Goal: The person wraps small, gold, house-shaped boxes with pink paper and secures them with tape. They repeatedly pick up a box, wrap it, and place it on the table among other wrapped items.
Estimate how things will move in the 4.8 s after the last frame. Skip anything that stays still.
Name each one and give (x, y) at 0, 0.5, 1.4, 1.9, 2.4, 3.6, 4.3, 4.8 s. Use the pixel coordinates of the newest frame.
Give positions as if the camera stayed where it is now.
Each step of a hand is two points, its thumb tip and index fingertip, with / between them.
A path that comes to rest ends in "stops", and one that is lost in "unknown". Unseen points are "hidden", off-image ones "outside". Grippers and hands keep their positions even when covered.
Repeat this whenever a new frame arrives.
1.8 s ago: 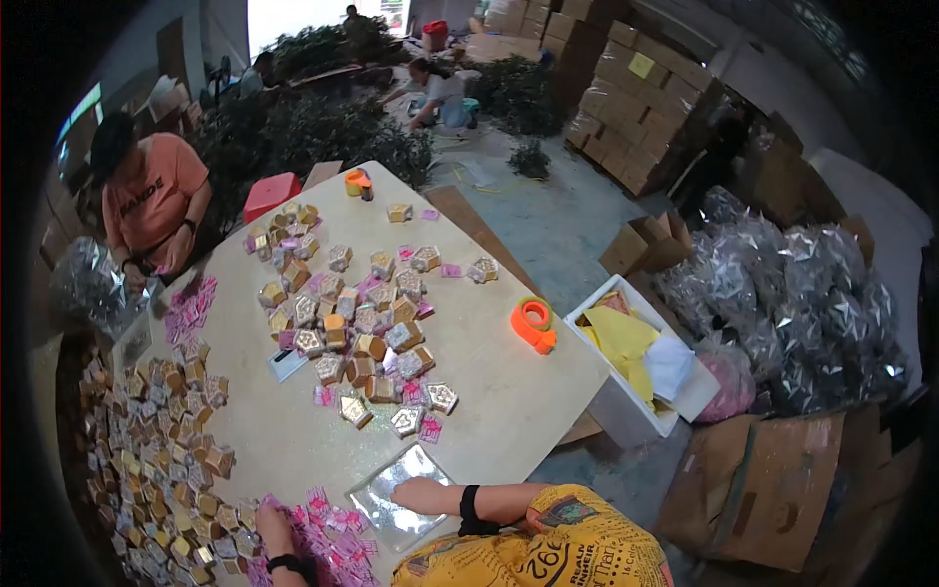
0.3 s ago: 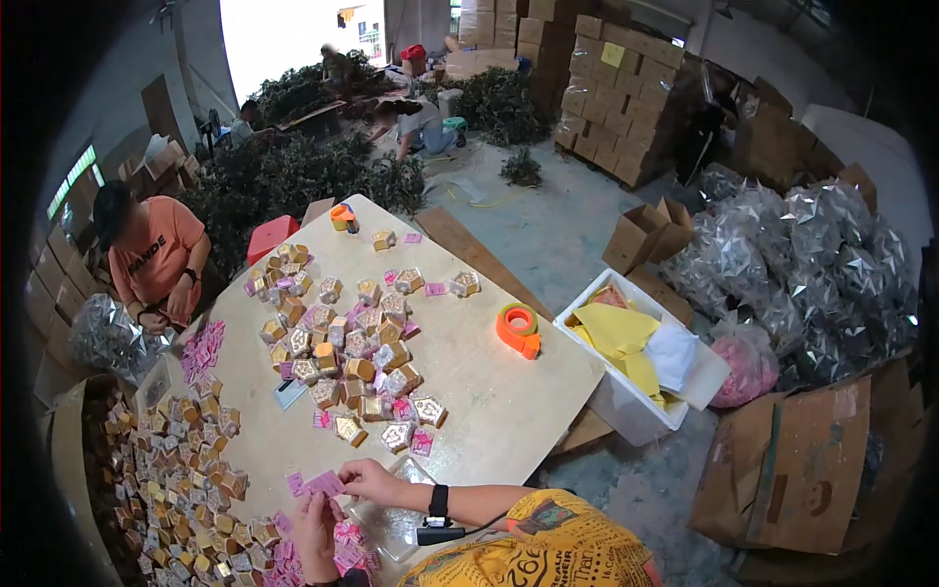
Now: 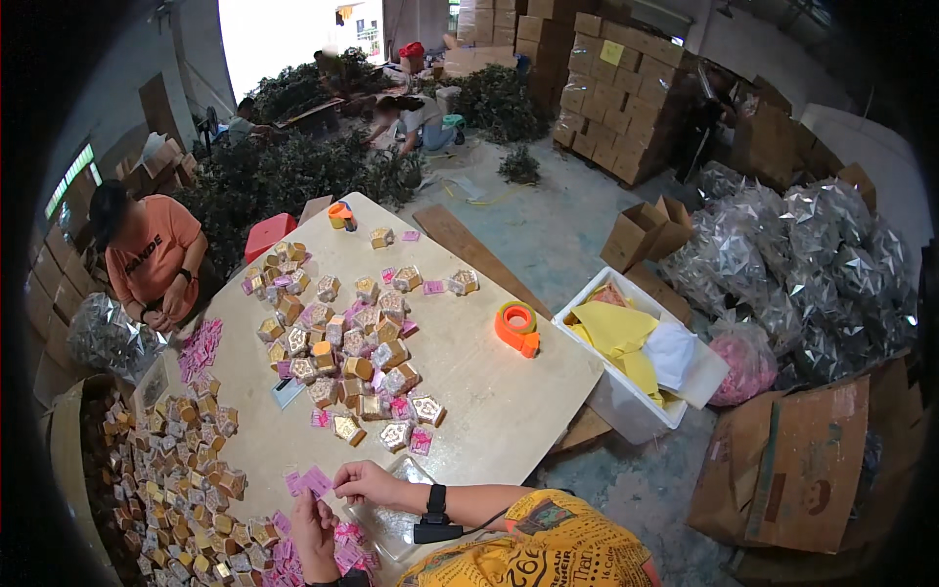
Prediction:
pink paper tag: (315, 481) (317, 484) (319, 483) (319, 486) (319, 485) (329, 482) (342, 493) (367, 504)
left hand: (300, 488)/(311, 501) (302, 489)/(317, 501) (306, 491)/(317, 502) (308, 491)/(319, 501) (308, 493)/(318, 503) (320, 487)/(329, 496) (332, 486)/(327, 478) (358, 506)/(354, 496)
right hand: (336, 491)/(334, 487) (333, 496)/(333, 493) (336, 494)/(336, 493) (333, 487)/(334, 485) (332, 486)/(333, 484) (358, 468)/(358, 464) (349, 477)/(347, 475) (365, 490)/(364, 489)

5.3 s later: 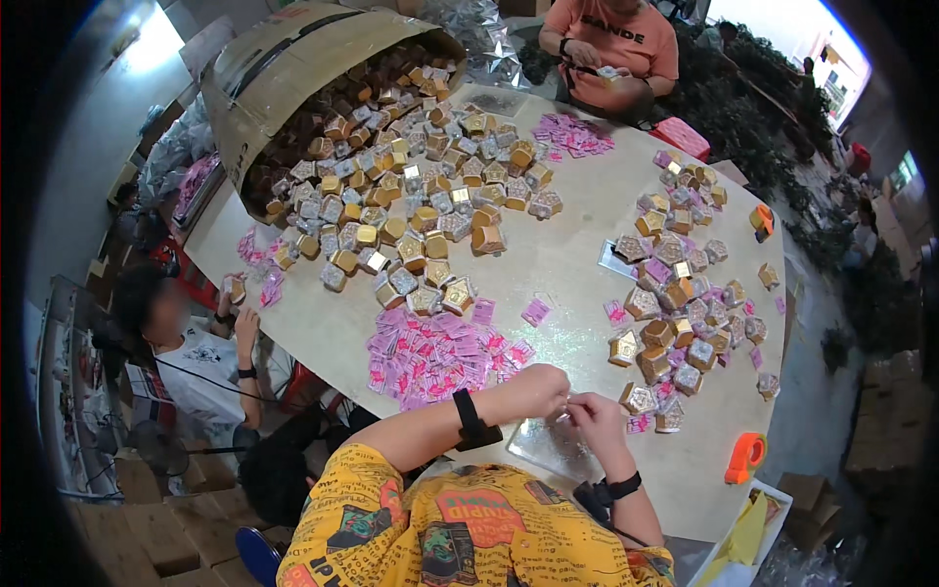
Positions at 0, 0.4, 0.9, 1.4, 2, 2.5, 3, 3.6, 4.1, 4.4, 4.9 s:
gold house-shaped box: (458, 295) (458, 295) (486, 287) (536, 328) (550, 335) (552, 337) (551, 348) (544, 388) (546, 391) (546, 388) (551, 384)
left hand: (562, 401)/(557, 399) (519, 330)/(514, 324) (483, 303)/(480, 277) (518, 349)/(528, 313) (526, 353)/(543, 324) (533, 355)/(549, 329) (533, 366)/(553, 345) (534, 404)/(549, 380) (536, 407)/(548, 381) (536, 401)/(550, 379) (541, 397)/(557, 375)
right hand: (570, 408)/(570, 403) (569, 399)/(570, 391) (578, 380)/(579, 374) (571, 347)/(571, 342) (578, 362)/(579, 355) (578, 364)/(582, 361) (574, 367)/(576, 363) (572, 390)/(577, 396) (573, 389)/(578, 400) (566, 400)/(573, 408) (576, 390)/(575, 401)

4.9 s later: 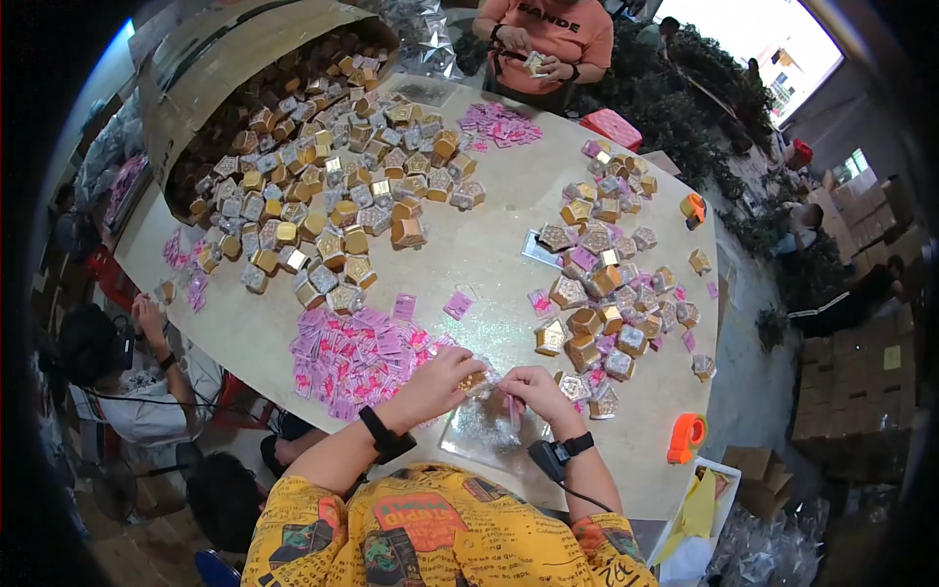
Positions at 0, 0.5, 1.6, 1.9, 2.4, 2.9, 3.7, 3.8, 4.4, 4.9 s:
pink paper tag: (458, 305) (463, 304) (463, 340) (486, 379) (498, 417) (507, 414) (498, 419) (499, 419) (497, 415) (532, 417)
left hand: (469, 393)/(483, 369) (468, 323)/(460, 305) (444, 344)/(445, 331) (463, 385)/(473, 359) (481, 419)/(494, 386) (487, 405)/(502, 386) (487, 386)/(490, 389) (487, 384)/(492, 388) (491, 377)/(496, 373) (522, 372)/(540, 379)
right hand: (503, 383)/(504, 395) (513, 425)/(518, 408) (496, 406)/(495, 403) (513, 395)/(508, 387) (505, 402)/(499, 393) (525, 404)/(522, 398) (512, 405)/(508, 400) (509, 408)/(505, 402) (521, 398)/(517, 392) (562, 418)/(560, 411)

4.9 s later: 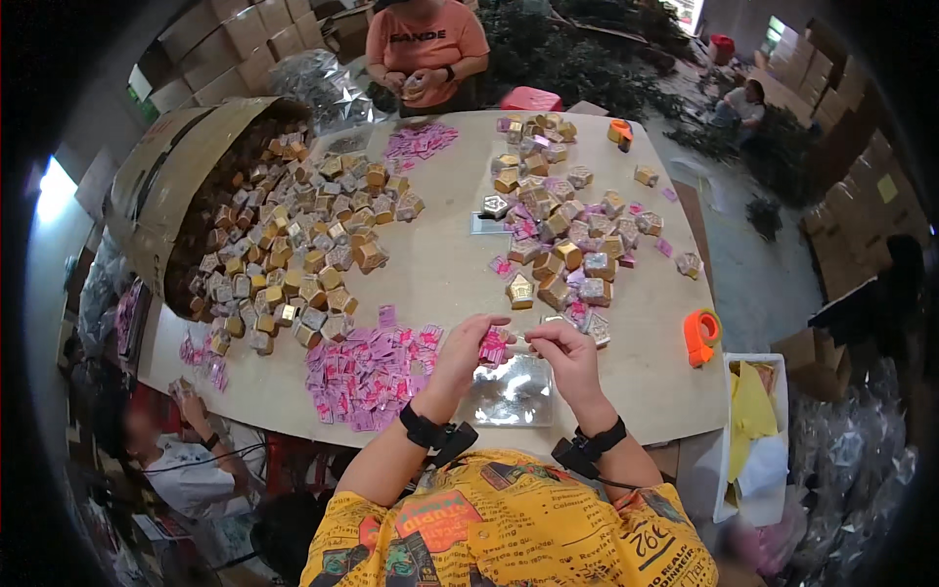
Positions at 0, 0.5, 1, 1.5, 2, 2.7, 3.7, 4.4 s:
gold house-shaped box: (337, 327) (337, 327) hidden hidden hidden hidden (341, 325) (393, 319)
pink paper tag: (494, 345) (492, 351) (464, 362) hidden hidden hidden hidden hidden
left hand: (484, 318)/(506, 320) (489, 329)/(500, 312) (467, 353)/(461, 351) (462, 371)/(485, 348) (461, 379)/(482, 356) (446, 372)/(440, 367) (358, 326)/(355, 319) (405, 340)/(386, 308)
right hand: (535, 343)/(529, 337) (521, 333)/(516, 327) (491, 343)/(480, 341) (477, 358)/(461, 348) (474, 372)/(472, 314) (461, 374)/(458, 369) (470, 350)/(467, 345) (431, 323)/(428, 318)

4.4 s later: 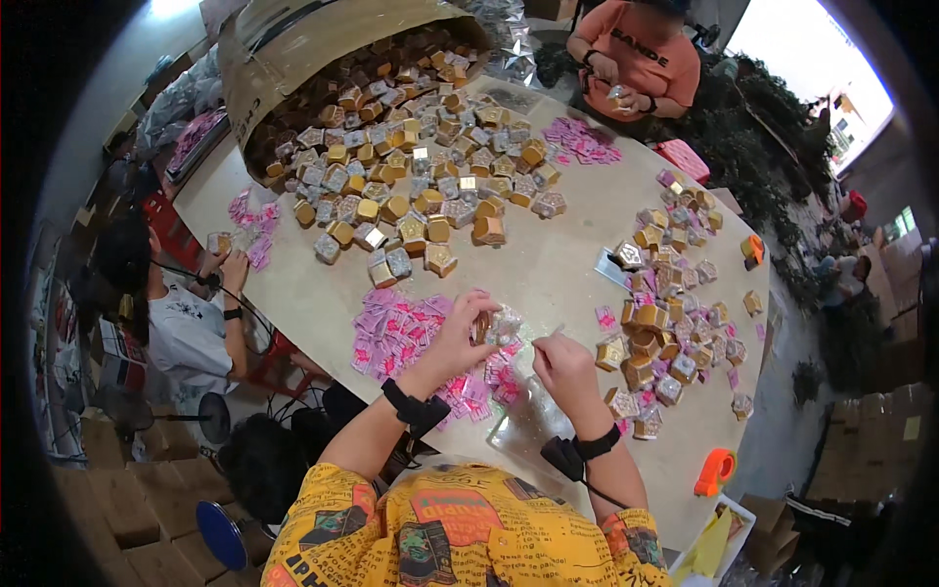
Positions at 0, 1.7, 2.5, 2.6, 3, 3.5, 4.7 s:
gold house-shaped box: (499, 324) (531, 392) hidden hidden hidden hidden hidden
pink paper tag: hidden hidden hidden hidden (483, 347) (489, 364) (514, 389)
left hand: (496, 348)/(496, 308) (517, 405)/(534, 380) (494, 340)/(488, 337) (494, 338)/(488, 337) (489, 340)/(484, 343) (499, 368)/(495, 368) (523, 398)/(520, 396)
right hand: (538, 353)/(539, 348) (540, 394)/(541, 400) (539, 431)/(541, 427) (542, 428)/(543, 427) (537, 430)/(539, 424) (531, 422)/(535, 419) (558, 417)/(559, 417)

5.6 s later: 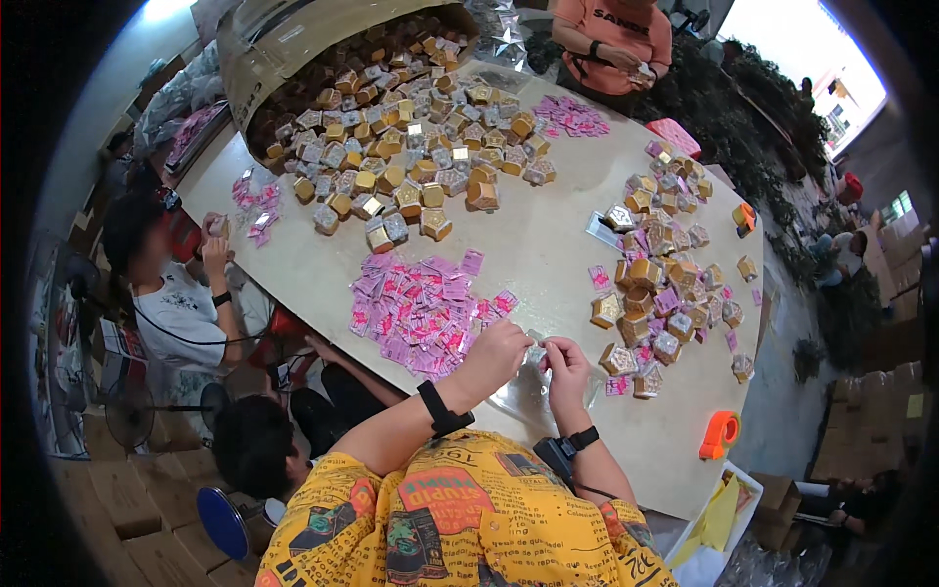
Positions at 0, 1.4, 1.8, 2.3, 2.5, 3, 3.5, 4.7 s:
gold house-shaped box: (436, 223) (436, 223) (436, 223) (467, 232) (480, 260) (477, 275) (484, 280) (496, 275)
pink paper tag: (540, 360) (501, 336) (524, 291) hidden hidden hidden hidden hidden
left hand: (527, 350)/(528, 345) (495, 326)/(486, 329) (465, 257)/(465, 252) (465, 237)/(468, 235) (460, 246)/(475, 249) (457, 261)/(477, 264) (462, 263)/(482, 267) (475, 259)/(487, 268)
right hand: (549, 344)/(544, 343) (505, 329)/(501, 320) (522, 307)/(521, 303) (526, 293)/(528, 291) (512, 283)/(515, 281) (511, 300)/(514, 299) (513, 307)/(516, 302) (519, 301)/(525, 300)

